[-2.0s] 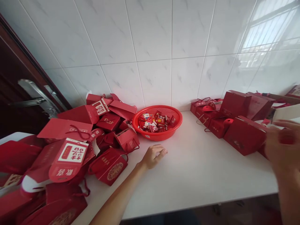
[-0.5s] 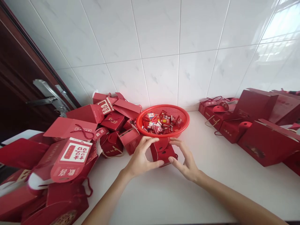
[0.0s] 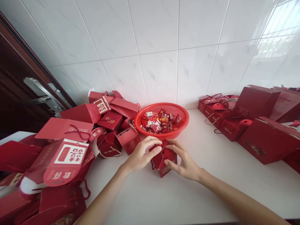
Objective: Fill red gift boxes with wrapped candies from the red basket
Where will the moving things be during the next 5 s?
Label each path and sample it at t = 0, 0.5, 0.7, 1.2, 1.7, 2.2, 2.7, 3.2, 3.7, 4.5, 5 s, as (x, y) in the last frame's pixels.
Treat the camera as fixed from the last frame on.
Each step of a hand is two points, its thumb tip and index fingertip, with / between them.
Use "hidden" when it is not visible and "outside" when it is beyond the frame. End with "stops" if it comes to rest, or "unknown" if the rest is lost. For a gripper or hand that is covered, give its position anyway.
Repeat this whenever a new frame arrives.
small red gift box with round gold emblem: (164, 160) (162, 155) (163, 156) (165, 156) (166, 157) (165, 157) (166, 158) (160, 160) (158, 159) (160, 160) (155, 155)
left hand: (160, 147)/(162, 146) (155, 159)/(155, 162) (151, 160)/(161, 155) (154, 161)/(162, 139) (159, 161)/(164, 140) (169, 169)/(166, 141) (168, 170)/(160, 142) (162, 170)/(148, 144) (160, 169)/(151, 145) (153, 144)/(149, 134) (157, 135)/(158, 126)
right hand: (164, 161)/(163, 149) (171, 156)/(171, 161) (168, 161)/(166, 160) (181, 143)/(176, 146) (172, 161)/(167, 158) (167, 160)/(174, 167) (169, 154)/(171, 149) (163, 165)/(163, 147) (161, 164)/(163, 147) (170, 144)/(171, 139) (166, 117)/(165, 117)

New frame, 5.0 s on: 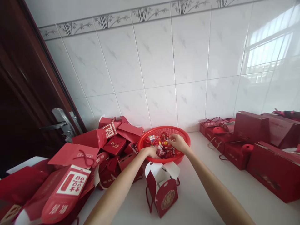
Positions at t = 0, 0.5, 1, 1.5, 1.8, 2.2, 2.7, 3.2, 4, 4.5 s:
handful of wrapped candies: hidden (167, 142) (169, 139) (173, 139) (173, 139) (171, 138) (174, 137) stops
left hand: (160, 161)/(162, 150) (162, 155)/(166, 147) (168, 144)/(164, 131) (162, 132)/(166, 132) (162, 137)/(163, 128) (166, 138)/(162, 127) (167, 151)/(166, 148) (165, 149)/(168, 139) (164, 137)/(169, 135) (161, 154)/(164, 152)
right hand: (169, 141)/(168, 140) (166, 146)/(167, 144) (166, 143)/(166, 138) (169, 137)/(172, 136) (171, 133)/(174, 134) (167, 134)/(171, 137) (171, 133)/(175, 135) (171, 132)/(173, 134) (168, 136)/(170, 134) (172, 135)/(175, 133)

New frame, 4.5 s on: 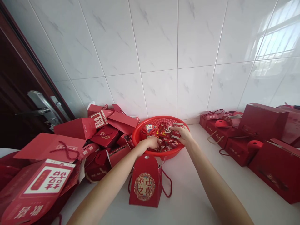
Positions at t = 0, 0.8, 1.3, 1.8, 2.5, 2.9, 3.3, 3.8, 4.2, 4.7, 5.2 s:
left hand: (157, 147)/(160, 146) (158, 131)/(161, 124) (159, 128)/(162, 130) (154, 133)/(160, 133) (159, 136)/(166, 134) (159, 139)/(166, 134) (160, 141)/(166, 137) (167, 133)/(167, 135) (163, 129)/(165, 132) (165, 138)/(171, 139) (166, 139)/(167, 138)
right hand: (170, 128)/(173, 126) (170, 125)/(171, 124) (167, 127)/(169, 126) (168, 126)/(170, 125) (172, 123)/(174, 122) (173, 122)/(174, 122) (173, 123)/(174, 122) (173, 122)/(175, 122) (176, 122)/(179, 121) stops

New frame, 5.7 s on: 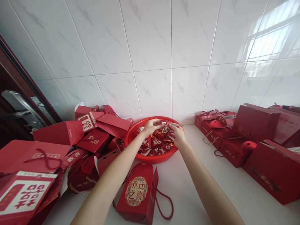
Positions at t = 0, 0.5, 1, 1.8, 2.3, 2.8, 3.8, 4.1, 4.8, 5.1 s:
small red gift box with round gold emblem: (138, 193) (138, 193) (138, 193) (138, 193) (138, 193) (138, 193) (138, 193) (141, 195) (149, 182) (149, 181)
handful of wrapped candies: (170, 131) (171, 131) (171, 131) (171, 130) (171, 130) (171, 131) (156, 136) (159, 137) (153, 149) (143, 160)
left hand: (166, 125)/(162, 126) (166, 131)/(167, 137) unknown
right hand: (168, 124)/(170, 124) (172, 122)/(174, 123) (172, 123)/(174, 123) (172, 122)/(173, 123) (171, 122)/(173, 123) (172, 123)/(174, 123) (151, 129)/(154, 128) (151, 131)/(155, 129) (145, 149)/(148, 145) (135, 161)/(136, 159)

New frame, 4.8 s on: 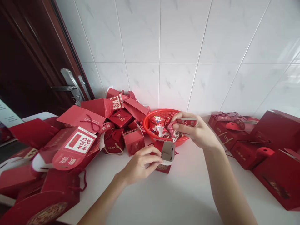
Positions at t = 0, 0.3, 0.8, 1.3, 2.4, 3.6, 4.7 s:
small red gift box with round gold emblem: (164, 156) (163, 156) (162, 158) (162, 157) (159, 157) (158, 165) (160, 167)
handful of wrapped candies: (178, 127) (167, 135) (166, 143) (164, 140) (168, 128) (160, 158) hidden
left hand: (159, 161)/(164, 165) (154, 160)/(158, 164) (148, 163)/(151, 166) (148, 164)/(150, 166) (150, 152)/(154, 144) (145, 147)/(148, 149) (151, 163)/(156, 159)
right hand: (174, 125)/(173, 124) (161, 134)/(161, 133) (162, 141)/(161, 141) (160, 138)/(158, 142) (164, 128)/(164, 130) (160, 156)/(159, 159) (167, 157)/(160, 143)

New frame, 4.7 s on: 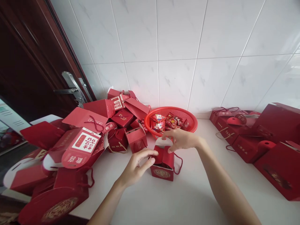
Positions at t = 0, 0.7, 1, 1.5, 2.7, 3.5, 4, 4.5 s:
small red gift box with round gold emblem: (163, 163) (164, 161) (163, 161) (164, 161) (176, 160) outside outside outside
left hand: (154, 160)/(159, 155) (157, 157)/(158, 142) (156, 148)/(160, 142) (155, 145)/(159, 140) (184, 134)/(181, 120) (182, 175)/(181, 173) (181, 174)/(180, 172) (177, 177)/(178, 178)
right hand: (169, 153)/(162, 140) (168, 152)/(162, 155) (167, 157)/(162, 159) (168, 158)/(163, 158) (171, 141)/(176, 139) unknown

